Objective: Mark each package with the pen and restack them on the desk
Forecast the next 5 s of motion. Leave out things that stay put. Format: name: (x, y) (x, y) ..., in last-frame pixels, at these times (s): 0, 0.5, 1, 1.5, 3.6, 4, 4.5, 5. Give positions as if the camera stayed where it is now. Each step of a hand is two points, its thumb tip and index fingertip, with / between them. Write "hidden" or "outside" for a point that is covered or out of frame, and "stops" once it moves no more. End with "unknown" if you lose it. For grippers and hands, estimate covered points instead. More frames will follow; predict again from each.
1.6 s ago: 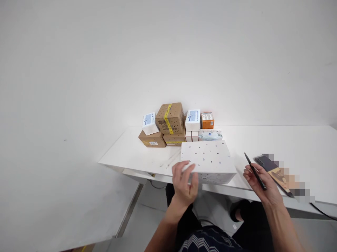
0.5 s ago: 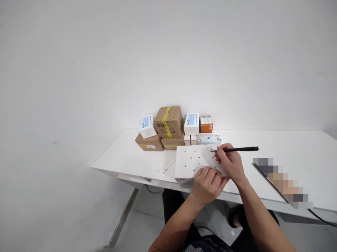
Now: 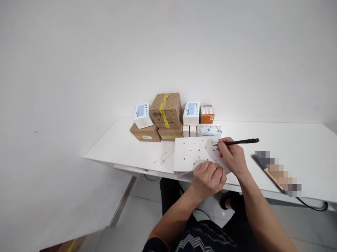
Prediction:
black pen: (237, 142) (231, 144) (239, 145) (231, 160) hidden hidden hidden hidden
smartphone in a picture case: (275, 174) (275, 174) (275, 174) (275, 174) (222, 171) (222, 170) (222, 170) (248, 170)
right hand: (219, 141)/(219, 147) (216, 143)/(217, 148) (221, 141)/(220, 146) (235, 158)/(229, 149) (232, 161)/(210, 155) (230, 159)/(209, 155) (231, 160)/(209, 155) (264, 163)/(237, 151)

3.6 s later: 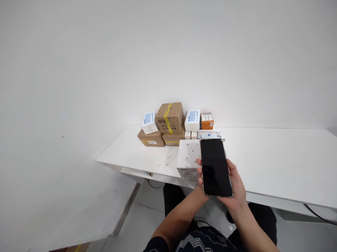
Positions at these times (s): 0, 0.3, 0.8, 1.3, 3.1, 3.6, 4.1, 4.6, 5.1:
white dotted box with avocado print: hidden (195, 157) (196, 156) (201, 157) (204, 157) (272, 145) (257, 129) stops
smartphone in a picture case: (216, 167) (216, 167) (216, 167) (240, 167) (278, 181) stops
white and blue tissue pack: (210, 135) (210, 135) (210, 135) (210, 135) (210, 135) (210, 135) (210, 135) (210, 135) (214, 140)
right hand: (225, 159)/(206, 154) (224, 158)/(205, 154) (224, 158)/(205, 154) (253, 160)/(231, 151) (229, 167)/(226, 159) unknown

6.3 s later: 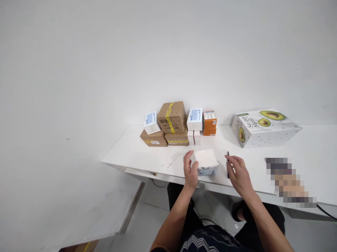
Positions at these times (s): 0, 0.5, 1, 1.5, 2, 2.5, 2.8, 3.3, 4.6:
black pen: (228, 165) (229, 165) (227, 161) (233, 168) (235, 169) (234, 169) (237, 170) (236, 164) (225, 151)
white and blue tissue pack: (206, 162) (205, 161) (206, 162) (214, 163) (212, 160) (213, 163) (215, 161) (215, 160) (207, 155)
left hand: (195, 161)/(193, 152) (205, 166)/(206, 160) (194, 158)/(194, 154) (208, 165)/(203, 157) (209, 173)/(207, 167) (210, 167)/(203, 157) (210, 173)/(202, 160) (212, 166)/(212, 159) (213, 168)/(214, 162)
right hand: (228, 164)/(224, 156) (235, 167)/(230, 166) (220, 158)/(218, 158) (221, 169)/(224, 160) (226, 167)/(226, 164) (223, 168)/(224, 162) (229, 167)/(227, 164) (224, 162)/(226, 158) (212, 151)/(213, 153)

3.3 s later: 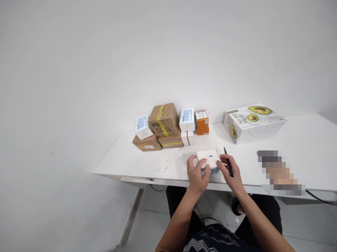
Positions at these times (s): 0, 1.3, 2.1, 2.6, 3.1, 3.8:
black pen: (229, 162) (218, 151) (213, 152) (221, 151) (226, 160) (226, 163)
smartphone in a picture case: (278, 172) (278, 172) (278, 172) (278, 172) (278, 172) (272, 167)
white and blue tissue pack: (209, 161) (203, 157) (203, 158) (204, 158) (208, 160) (209, 160)
right hand: (218, 161)/(220, 157) (205, 151)/(206, 154) (204, 152)/(205, 156) (209, 148)/(210, 153) (231, 159)/(224, 152) (262, 168)/(274, 165)

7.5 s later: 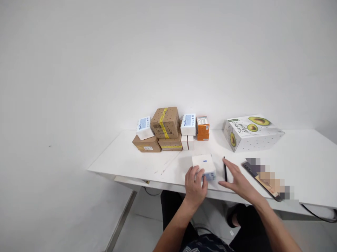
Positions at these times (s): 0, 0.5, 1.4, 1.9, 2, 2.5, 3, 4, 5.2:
white and blue tissue pack: (204, 167) (204, 161) (266, 118) stops
small orange box with patterned front: (203, 124) (203, 124) (203, 124) (216, 135) (219, 148) (210, 177) (206, 175) (208, 179) (205, 174)
left hand: (202, 176)/(203, 170) (189, 173)/(184, 165) (199, 177)/(200, 170) (200, 177)/(201, 170) (201, 176)/(200, 170) (210, 191)/(198, 168) (207, 187)/(195, 169) (204, 194)/(195, 165) unknown
right hand: (221, 180)/(223, 160) (210, 168)/(211, 151) (204, 128)/(206, 121) (222, 138)/(221, 135) (227, 154)/(226, 148) (214, 191)/(215, 169) (211, 186)/(214, 169) (214, 169)/(209, 167) (214, 178)/(212, 170)

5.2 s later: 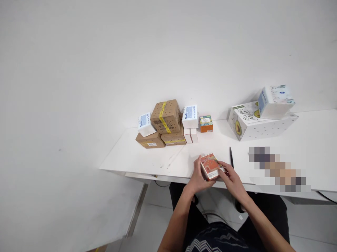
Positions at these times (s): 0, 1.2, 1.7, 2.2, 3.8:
right hand: (219, 169)/(217, 162) (215, 177)/(216, 167) (217, 175)/(218, 166) (220, 176)/(218, 170) (230, 170)/(226, 163)

